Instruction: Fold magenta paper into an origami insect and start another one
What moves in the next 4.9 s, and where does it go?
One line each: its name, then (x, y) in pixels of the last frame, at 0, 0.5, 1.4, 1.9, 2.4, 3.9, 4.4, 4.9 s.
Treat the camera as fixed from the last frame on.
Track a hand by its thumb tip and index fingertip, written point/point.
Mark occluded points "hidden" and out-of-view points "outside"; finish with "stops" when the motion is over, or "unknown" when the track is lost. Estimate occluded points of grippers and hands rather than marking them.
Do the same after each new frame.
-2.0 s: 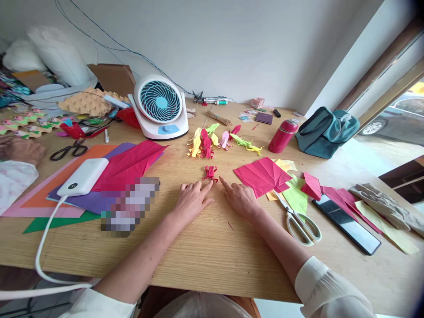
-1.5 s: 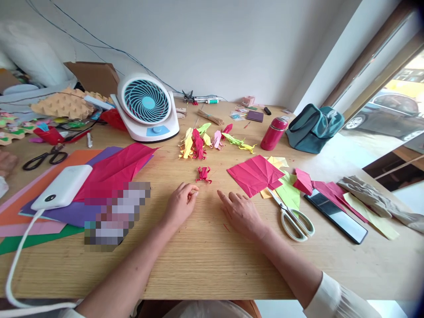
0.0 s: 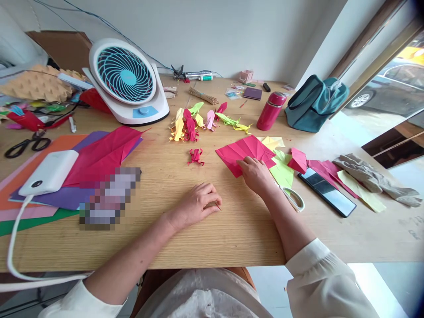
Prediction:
creased magenta paper sheet: (244, 154) (244, 154) (251, 154) (251, 151) (220, 226) (217, 193) (226, 200) (222, 202)
magenta origami insect: (195, 157) (195, 157) (195, 157) (195, 157) (195, 157) (195, 157) (195, 157) (195, 148)
tiny magenta paper sliver: (219, 208) hidden hidden hidden (234, 159) stops
left hand: (219, 207)/(220, 207) (217, 177)/(215, 182) (240, 152)/(226, 144) (239, 159)/(236, 148) (205, 207)/(214, 197) (195, 180)/(196, 174) (201, 176)/(205, 171) (202, 170)/(206, 166)
right hand: (244, 169)/(237, 165) (232, 174)/(226, 175) (230, 185)/(228, 187) (230, 180)/(230, 174) (219, 178)/(216, 172) (237, 163)/(227, 169) (231, 181)/(233, 182) (228, 182)/(229, 181)

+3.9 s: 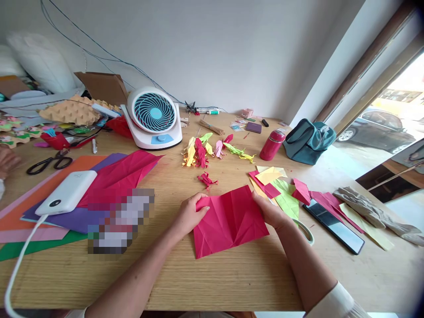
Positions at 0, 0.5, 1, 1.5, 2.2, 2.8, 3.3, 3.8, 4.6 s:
creased magenta paper sheet: (230, 221) (238, 229) (234, 231) (228, 232) (221, 222) (220, 217) (223, 206) (249, 207) (222, 226)
left hand: (207, 206)/(209, 200) (213, 202)/(216, 198) (214, 196)/(217, 193) (217, 204)/(217, 207) (208, 196)/(208, 202) (207, 191)/(204, 200) (211, 192)/(207, 196) (213, 202)/(217, 203) (225, 252)/(233, 228)
right hand: (248, 192)/(238, 197) (242, 210)/(244, 210) (240, 210)/(240, 209) (235, 208)/(234, 207) (237, 203)/(232, 202) (240, 198)/(235, 194) (243, 195)/(242, 195) (260, 202)/(258, 202) (257, 237)/(240, 223)

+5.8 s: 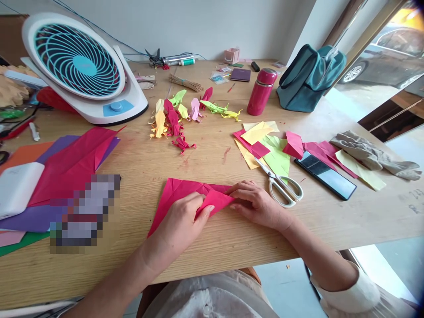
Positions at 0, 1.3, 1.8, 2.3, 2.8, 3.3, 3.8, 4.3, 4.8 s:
creased magenta paper sheet: (193, 198) (195, 199) (194, 198) (194, 199) (196, 200) (184, 203) (183, 209) (182, 215) (181, 219)
left hand: (208, 205)/(202, 216) (189, 193)/(187, 199) (188, 193)/(186, 198) (188, 192)/(189, 197) (204, 183)/(210, 176) (206, 183)/(207, 189) (207, 185)/(205, 190) (207, 187)/(201, 194) (206, 188)/(198, 193)
right hand: (231, 207)/(226, 203) (229, 194)/(235, 199) (229, 193)/(234, 199) (223, 192)/(229, 200) (218, 187)/(229, 195) (215, 181)/(221, 187) (215, 181)/(222, 189) (219, 182)/(224, 188) (221, 179)/(224, 184)

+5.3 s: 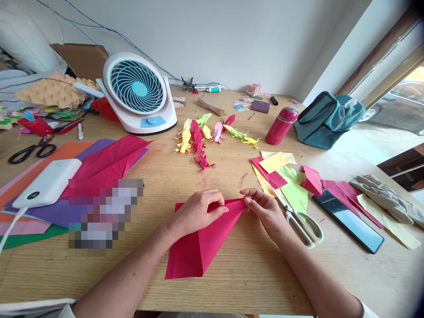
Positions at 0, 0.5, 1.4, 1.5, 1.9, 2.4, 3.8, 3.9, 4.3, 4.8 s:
creased magenta paper sheet: (201, 238) (202, 238) (203, 239) (203, 239) (202, 238) (202, 242) (202, 250) (200, 251) (192, 249) (196, 252)
left hand: (225, 207)/(219, 211) (226, 206)/(220, 210) (224, 204)/(221, 209) (224, 204)/(221, 209) (222, 203)/(221, 209) (222, 204)/(221, 212) (228, 213)/(224, 216) (227, 215)/(221, 219) (218, 211)/(217, 215) (219, 205)/(219, 212)
right hand: (245, 198)/(242, 194) (243, 199)/(244, 208) (242, 197)/(243, 204) (242, 198)/(244, 202) (243, 196)/(244, 205) (244, 197)/(245, 204) (240, 199)/(241, 208) (238, 200)/(239, 208) (234, 204)/(236, 209) (237, 200)/(239, 208)

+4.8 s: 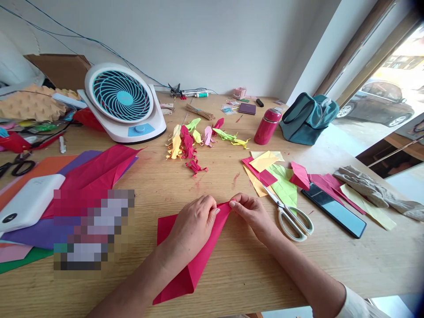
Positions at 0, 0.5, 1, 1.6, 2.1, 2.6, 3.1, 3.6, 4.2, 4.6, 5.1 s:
left hand: (213, 208)/(214, 215) (216, 207)/(216, 214) (215, 204)/(214, 212) (218, 207)/(215, 213) (219, 208)/(215, 214) (217, 208)/(214, 213) (217, 208)/(213, 213) (218, 209)/(218, 208) (219, 209)/(213, 218) (222, 210)/(217, 219) (222, 213)/(216, 220)
right hand: (229, 201)/(232, 209) (232, 200)/(234, 209) (230, 203)/(232, 208) (230, 204)/(233, 208) (232, 202)/(233, 209) (232, 199)/(234, 210) (232, 200)/(234, 209) (233, 199)/(235, 209) (231, 202)/(231, 209) (226, 211)/(228, 213) (224, 216)/(230, 216)

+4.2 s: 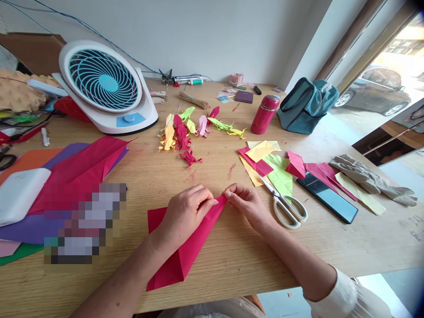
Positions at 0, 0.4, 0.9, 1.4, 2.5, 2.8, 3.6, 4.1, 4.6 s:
right hand: (225, 193)/(226, 200) (219, 202)/(223, 204) (218, 207)/(224, 206) (221, 199)/(226, 200) (222, 197)/(229, 204) (221, 199)/(227, 202) (226, 192)/(225, 203) (222, 197)/(226, 201) (224, 196)/(225, 203)

